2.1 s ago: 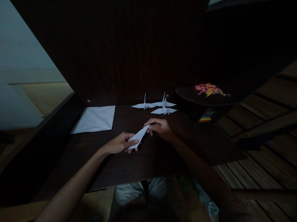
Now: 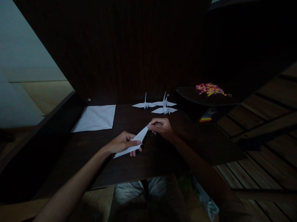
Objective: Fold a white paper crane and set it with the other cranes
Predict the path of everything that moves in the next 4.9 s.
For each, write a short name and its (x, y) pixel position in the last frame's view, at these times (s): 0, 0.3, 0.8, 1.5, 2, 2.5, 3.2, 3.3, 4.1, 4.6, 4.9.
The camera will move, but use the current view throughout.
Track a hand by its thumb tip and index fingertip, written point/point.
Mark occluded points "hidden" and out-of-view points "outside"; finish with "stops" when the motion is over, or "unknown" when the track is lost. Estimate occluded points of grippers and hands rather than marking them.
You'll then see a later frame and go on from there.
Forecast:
partly folded white paper crane: (136, 141) (136, 141) (137, 141) (137, 139) (137, 140) (137, 136) (137, 132) (137, 132) (140, 132) stops
left hand: (141, 144)/(141, 148) (142, 144)/(142, 149) (143, 145)/(143, 150) (142, 141)/(143, 146) (144, 143)/(143, 146) (144, 138)/(144, 143) (140, 130)/(136, 129) (140, 131)/(136, 129) (144, 136)/(142, 131) stops
right hand: (148, 127)/(148, 127) (147, 127)/(148, 126) (148, 126)/(151, 127) (148, 122)/(148, 125) (145, 125)/(148, 128) (141, 130)/(144, 132) (140, 134)/(142, 131) (140, 134)/(143, 132) (139, 131)/(142, 133) (143, 124)/(144, 133) (144, 125)/(145, 134)

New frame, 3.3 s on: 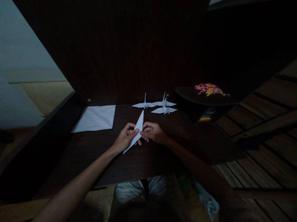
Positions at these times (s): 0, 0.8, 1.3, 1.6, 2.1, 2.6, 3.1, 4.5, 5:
partly folded white paper crane: (137, 131) (140, 132) (140, 131) (141, 131) (142, 129) (140, 125) (140, 126) (139, 134) (139, 134)
left hand: (140, 130)/(136, 129) (144, 136)/(142, 131) (143, 135)/(141, 129) (142, 135)/(141, 129) (143, 134)/(137, 127) (140, 132)/(137, 125) (138, 130)/(138, 128) (140, 131)/(139, 134) (141, 132)/(140, 134)
right hand: (140, 134)/(142, 131) (139, 131)/(141, 132) (143, 124)/(144, 133) (143, 124)/(145, 133) (141, 126)/(143, 128) (141, 129)/(142, 128) (141, 128)/(143, 128) (140, 131)/(142, 133) (140, 133)/(143, 134)

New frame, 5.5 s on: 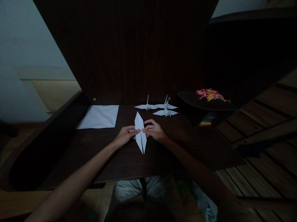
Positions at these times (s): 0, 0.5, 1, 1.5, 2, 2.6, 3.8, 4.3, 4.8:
left hand: (141, 131)/(141, 131) (139, 128)/(134, 124) (139, 131)/(135, 125) (140, 130)/(136, 125) (139, 128)/(135, 125) (139, 128)/(138, 123) (140, 131)/(136, 125) (140, 131)/(136, 128) (142, 134)/(139, 129)

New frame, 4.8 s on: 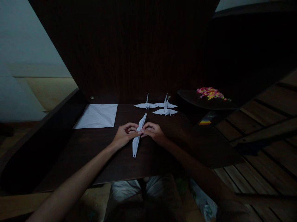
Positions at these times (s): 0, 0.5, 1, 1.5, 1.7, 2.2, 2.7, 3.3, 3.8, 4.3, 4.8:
left hand: (141, 134)/(139, 128) (141, 133)/(139, 128) (138, 131)/(138, 133) (135, 130)/(138, 130) (134, 128)/(136, 127) (140, 130)/(140, 129) (141, 131)/(139, 130) (141, 131)/(138, 130) (139, 128)/(136, 125) (135, 132)/(138, 126) (138, 130)/(139, 127)

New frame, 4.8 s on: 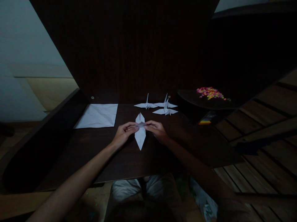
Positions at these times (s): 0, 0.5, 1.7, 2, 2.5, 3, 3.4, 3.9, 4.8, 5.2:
partly folded white paper crane: (140, 131) (140, 131) (140, 126) (141, 132) (142, 136) (139, 130) (140, 131) (140, 135) (142, 124) (139, 123)
left hand: (139, 129)/(139, 126) (139, 128)/(134, 125) (139, 129)/(139, 124) (140, 129)/(139, 129) (137, 128)/(138, 126) (137, 126)/(135, 125) (138, 130)/(138, 130) (140, 133)/(135, 137) (140, 131)/(138, 124) (136, 127)/(132, 123)
right hand: (144, 127)/(144, 126) (142, 129)/(147, 126) (144, 127)/(141, 124) (143, 128)/(141, 127) (144, 127)/(145, 125) (143, 128)/(144, 125) (144, 128)/(146, 126) (145, 134)/(143, 132) (141, 132)/(141, 132) (139, 132)/(141, 133)

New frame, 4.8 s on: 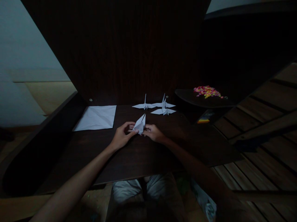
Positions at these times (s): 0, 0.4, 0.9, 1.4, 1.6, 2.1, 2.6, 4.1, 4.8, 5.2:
partly folded white paper crane: (140, 125) (137, 123) (141, 122) (136, 123) (136, 123) (135, 128) (136, 130) (137, 133) (138, 124) (138, 123)
left hand: (138, 132)/(136, 125) (134, 128)/(130, 124) (138, 132)/(138, 127) (136, 129)/(134, 123) (136, 128)/(133, 124) (134, 129)/(135, 124) (135, 130)/(135, 127) (139, 131)/(135, 133) (139, 133)/(134, 124) (138, 133)/(136, 127)
right hand: (139, 132)/(139, 133) (138, 132)/(139, 133) (139, 130)/(137, 129) (141, 129)/(140, 132) (140, 129)/(138, 130) (142, 131)/(135, 129) (143, 131)/(139, 130) (138, 132)/(141, 135) (141, 131)/(142, 120) (141, 132)/(141, 123)

